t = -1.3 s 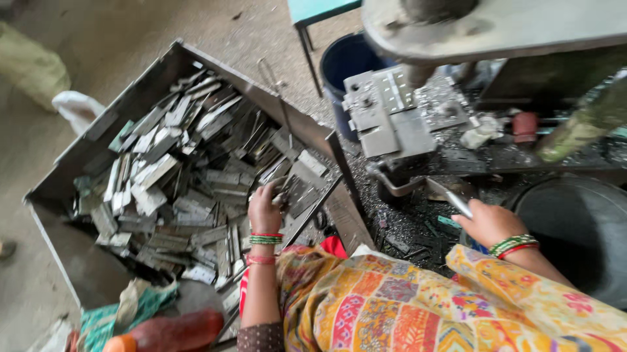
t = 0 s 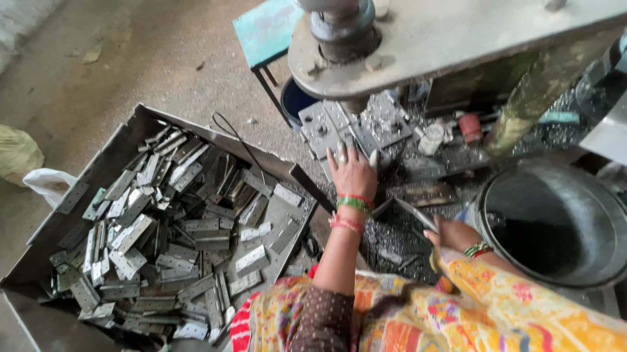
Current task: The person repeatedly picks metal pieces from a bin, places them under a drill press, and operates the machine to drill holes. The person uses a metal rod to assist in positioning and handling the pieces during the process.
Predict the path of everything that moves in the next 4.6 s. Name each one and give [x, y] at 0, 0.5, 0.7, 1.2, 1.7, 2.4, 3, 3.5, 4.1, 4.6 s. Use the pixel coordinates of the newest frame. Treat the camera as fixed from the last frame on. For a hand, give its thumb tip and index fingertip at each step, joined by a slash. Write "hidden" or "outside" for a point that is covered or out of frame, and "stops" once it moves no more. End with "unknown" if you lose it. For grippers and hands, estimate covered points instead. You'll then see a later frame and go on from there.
metal lever rod: [417, 215] [416, 219] [412, 203] [412, 208] [414, 211] [410, 203] [415, 209] [413, 210] [409, 205] [409, 202]
steel hinge: [346, 140] [344, 136] [339, 122] [342, 128] [338, 124] [358, 151] [360, 149] [355, 145] [344, 130] [341, 121]
left hand: [373, 159]/[358, 156] [366, 162]/[356, 161] [362, 155]/[358, 157] [360, 151]/[353, 151] [358, 151]/[355, 149] [373, 165]/[359, 161] [377, 170]/[364, 167] [373, 161]/[362, 161] [360, 156]/[357, 157] [356, 155]/[354, 153]
right hand: [426, 238]/[437, 228] [423, 240]/[435, 235] [422, 227]/[438, 222] [422, 227]/[439, 222] [423, 230]/[439, 224] [416, 207]/[431, 198] [421, 220]/[436, 209] [423, 233]/[438, 225] [421, 228]/[438, 222] [421, 225]/[436, 218]

